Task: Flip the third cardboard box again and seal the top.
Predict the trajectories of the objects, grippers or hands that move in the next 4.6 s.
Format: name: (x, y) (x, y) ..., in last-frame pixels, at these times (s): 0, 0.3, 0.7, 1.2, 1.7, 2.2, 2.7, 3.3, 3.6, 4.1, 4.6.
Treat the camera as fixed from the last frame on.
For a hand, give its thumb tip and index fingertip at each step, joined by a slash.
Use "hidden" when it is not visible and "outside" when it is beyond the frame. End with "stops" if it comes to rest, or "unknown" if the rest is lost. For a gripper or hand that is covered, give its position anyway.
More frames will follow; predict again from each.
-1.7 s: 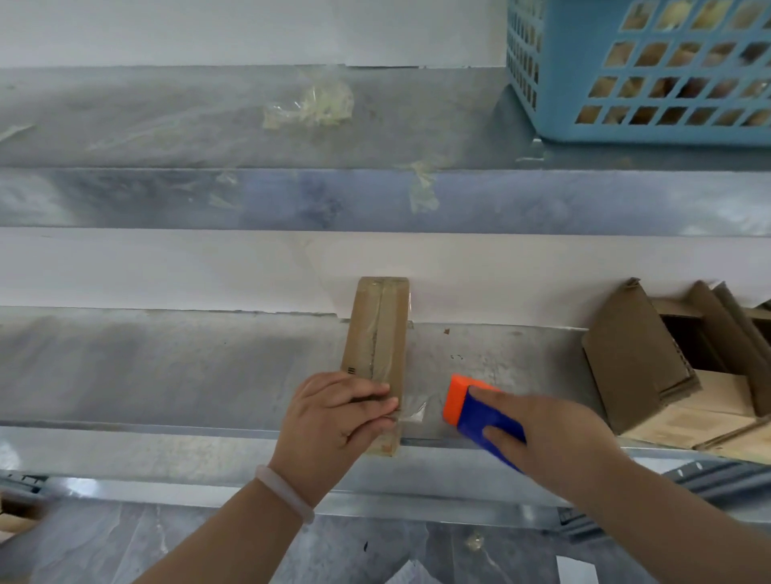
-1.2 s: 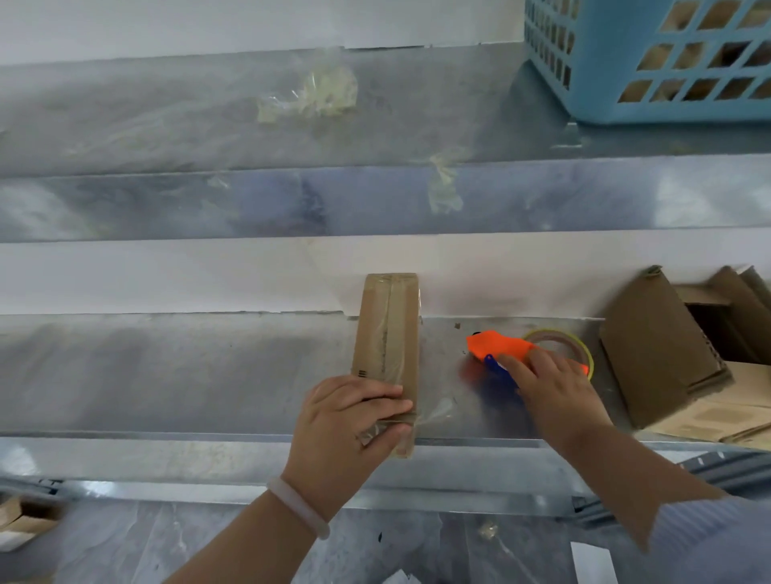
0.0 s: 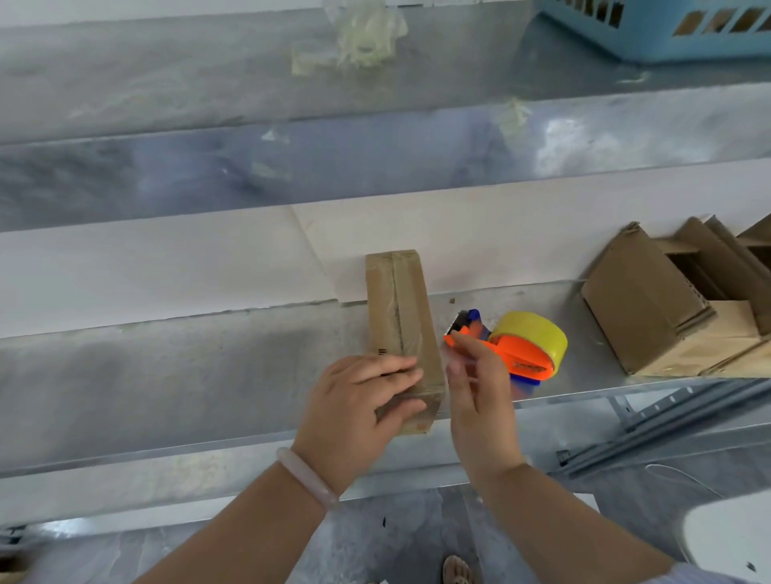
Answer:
narrow cardboard box with red print: (404, 340) (398, 342) (393, 340) (390, 337) (388, 338) (388, 339) (358, 386) (344, 378) (344, 379) (354, 369) (354, 365)
left hand: (424, 399)/(420, 370) (407, 394)/(403, 386) (380, 395)/(390, 364) (370, 379)/(364, 340) (382, 362)/(388, 338) (375, 371)/(373, 340) (355, 396)/(365, 358) (323, 385)/(333, 352) (313, 350)/(324, 355) (301, 332)/(269, 292) (292, 336)/(289, 304)
right hand: (453, 357)/(447, 336) (421, 391)/(419, 374) (433, 395)/(434, 360) (428, 387)/(434, 343) (415, 365)/(411, 334) (423, 364)/(412, 334) (427, 368)/(403, 363) (386, 369)/(381, 337) (390, 351)/(397, 313) (423, 326)/(436, 287) (431, 331)/(435, 297)

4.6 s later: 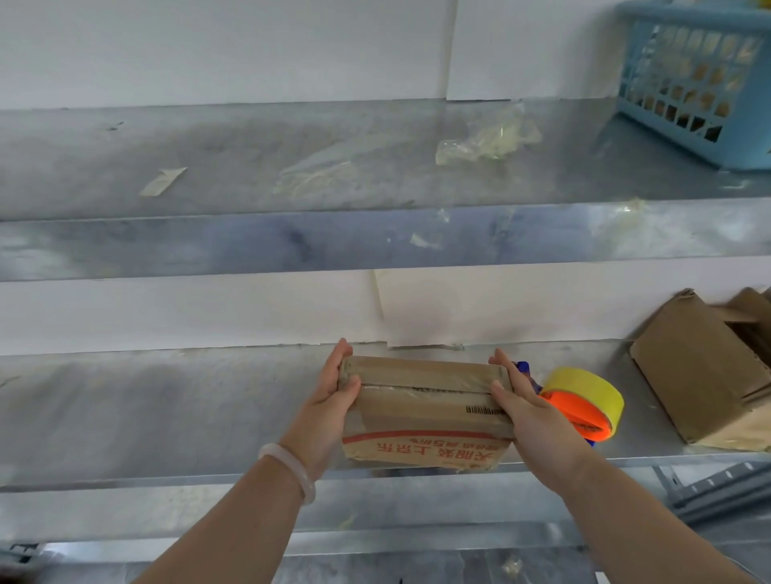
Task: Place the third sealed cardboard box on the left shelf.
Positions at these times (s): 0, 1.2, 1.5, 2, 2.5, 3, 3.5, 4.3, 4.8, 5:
narrow cardboard box with red print: (424, 409) (9, 544) outside outside outside outside outside hidden hidden hidden
left hand: (358, 374)/(357, 344) outside outside outside outside outside outside outside (677, 491)/(695, 437) (694, 462)/(706, 421)
right hand: (491, 381)/(493, 348) (201, 426)/(197, 389) outside outside outside outside outside outside outside (748, 425)/outside

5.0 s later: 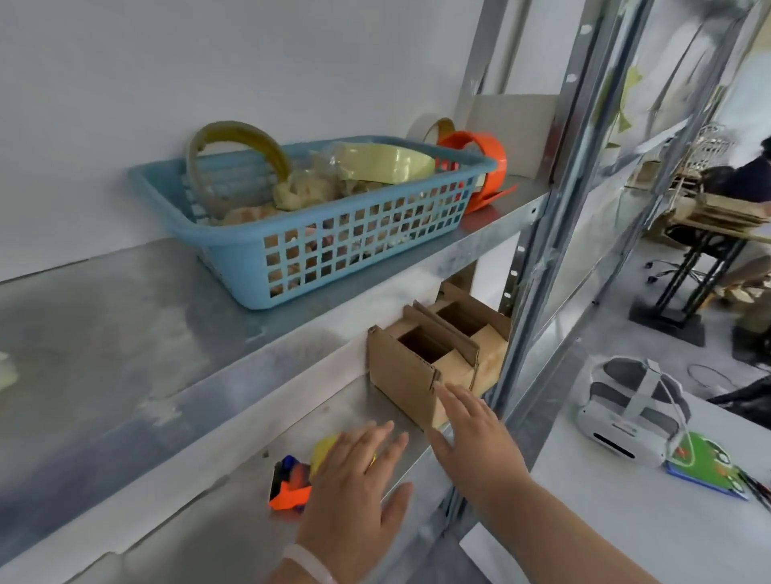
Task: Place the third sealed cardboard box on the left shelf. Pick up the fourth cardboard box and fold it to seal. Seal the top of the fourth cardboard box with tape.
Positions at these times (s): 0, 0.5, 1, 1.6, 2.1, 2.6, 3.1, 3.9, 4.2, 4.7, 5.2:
blue and orange tape dispenser: (306, 474) (306, 474) (306, 474) (306, 474) (306, 474) (313, 498) (247, 527) (295, 437) (323, 400) (361, 376) (374, 370)
small plain cardboard box: (418, 371) (415, 376) (406, 388) (406, 389) (401, 392) (378, 413) (362, 431) (395, 438) (411, 437) (411, 437) (368, 450)
left hand: (408, 484)/(405, 439) (376, 437)/(365, 401) (380, 412)/(369, 386) (373, 395)/(353, 353) (362, 395)/(357, 376) (327, 496)/(297, 497) (258, 542)/(231, 524) (279, 481)/(275, 446) (325, 432)/(321, 407) (350, 421)/(352, 404) (329, 447)/(315, 430)
right hand: (428, 421)/(439, 372) (427, 387)/(415, 375) (446, 383)/(440, 376) (428, 375)/(415, 330) (412, 386)/(389, 361) (385, 420)/(367, 400) (368, 443)/(352, 428) (357, 403)/(333, 395) (373, 367)/(339, 377) (393, 348)/(371, 355) (388, 329)/(360, 328)

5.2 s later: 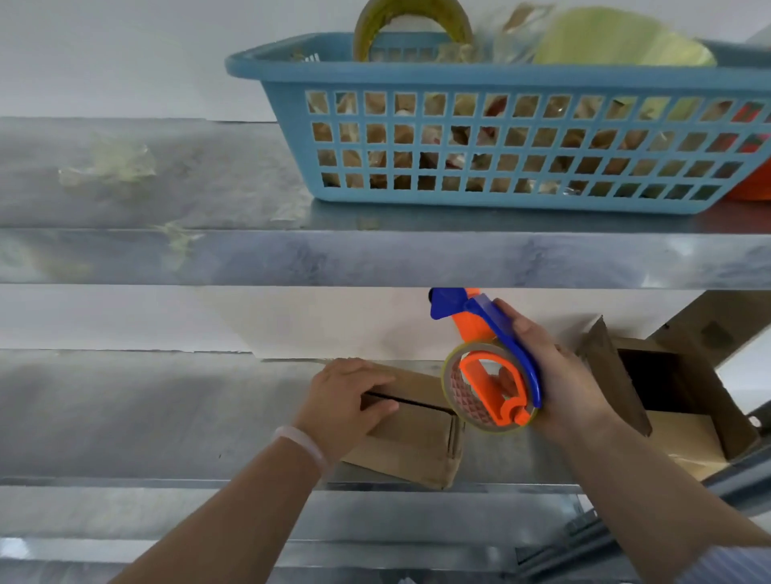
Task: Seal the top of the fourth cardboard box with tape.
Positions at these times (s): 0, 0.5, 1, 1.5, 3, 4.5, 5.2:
blue and orange tape dispenser: (488, 361) (432, 376) (426, 378) (411, 375) (407, 380) (479, 395) (456, 391)
small plain cardboard box: (398, 424) (394, 425) (392, 427) (392, 427) (391, 425) (390, 412) (370, 417)
left hand: (395, 396)/(395, 373) (376, 385)/(381, 390) (362, 345)/(377, 353) (356, 370)/(361, 363) (333, 390)/(337, 391) (332, 372)/(342, 355) (380, 431)/(368, 359)
right hand: (516, 322)/(491, 305) (435, 358)/(423, 326) (432, 366)/(417, 335) (407, 359)/(397, 327) (390, 366)/(379, 340) (472, 390)/(455, 357) (447, 385)/(430, 352)

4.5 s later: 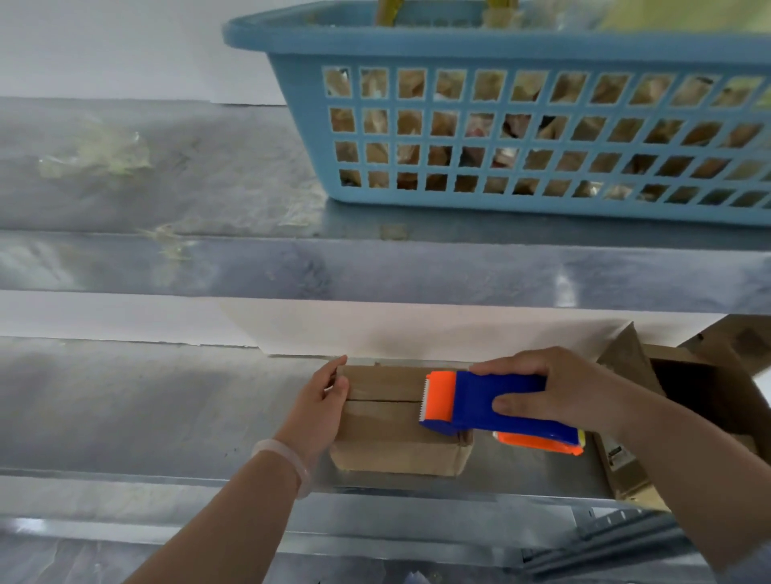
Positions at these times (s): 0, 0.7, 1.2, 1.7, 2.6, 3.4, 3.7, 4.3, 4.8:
blue and orange tape dispenser: (500, 409) (476, 404) (498, 398) (513, 409) (477, 419) (520, 438) (475, 446) (515, 395) (492, 419)
small plain cardboard box: (402, 421) (382, 429) (383, 427) (374, 426) (338, 420) (341, 418) (341, 418) stops
left hand: (341, 373)/(352, 356) (391, 440)/(379, 361) (386, 429)/(378, 368) (379, 431)/(372, 370) (396, 389)/(385, 362) (395, 381)/(390, 365) (397, 384)/(392, 367) (397, 382)/(390, 364) (364, 364)/(372, 342)
right hand: (491, 401)/(474, 366) (464, 395)/(448, 360) (494, 394)/(474, 358) (502, 400)/(486, 367) (467, 413)/(456, 381) (494, 431)/(475, 395) (461, 430)/(443, 400) (527, 443)/(500, 397) (468, 486)/(457, 434)

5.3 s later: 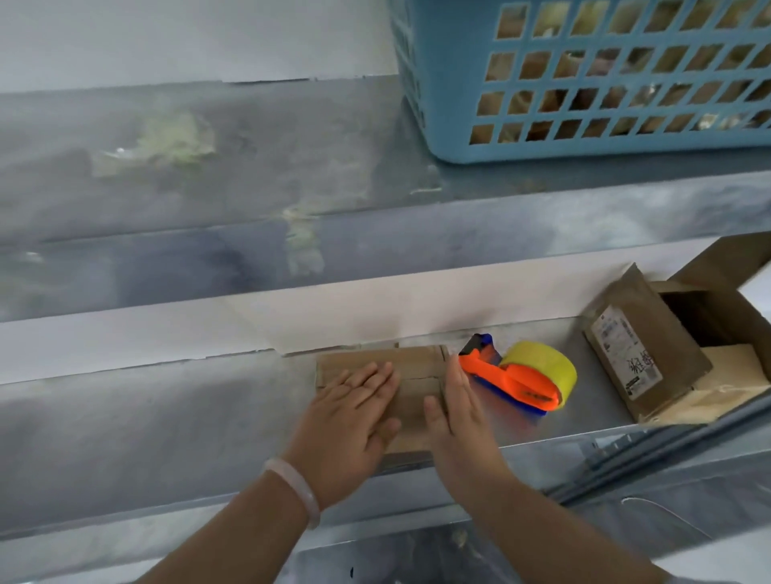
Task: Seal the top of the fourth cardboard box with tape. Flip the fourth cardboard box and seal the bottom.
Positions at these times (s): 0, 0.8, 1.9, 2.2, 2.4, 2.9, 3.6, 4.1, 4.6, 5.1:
blue and orange tape dispenser: (520, 376) (520, 376) (520, 376) (520, 376) (520, 376) (510, 373) (509, 386) (536, 375) (555, 401) (538, 417)
small plain cardboard box: (385, 403) (379, 395) (378, 395) (371, 397) (370, 404) (380, 393) (393, 387) stops
left hand: (399, 414)/(398, 371) (357, 360)/(310, 336) (323, 358)/(328, 339) (324, 387)/(315, 378) (357, 428)/(332, 379) (398, 417)/(360, 360) (524, 380)/(520, 381) (507, 382)/(536, 380) (459, 353)/(486, 362) (462, 395)/(490, 400)
right hand: (424, 398)/(446, 351) (396, 357)/(416, 353) (434, 353)/(442, 341) (420, 374)/(455, 354) (397, 393)/(426, 364) (527, 374)/(552, 324) (527, 423)/(531, 373) (579, 364)/(529, 366) (582, 397)/(552, 343) (569, 418)/(530, 371)

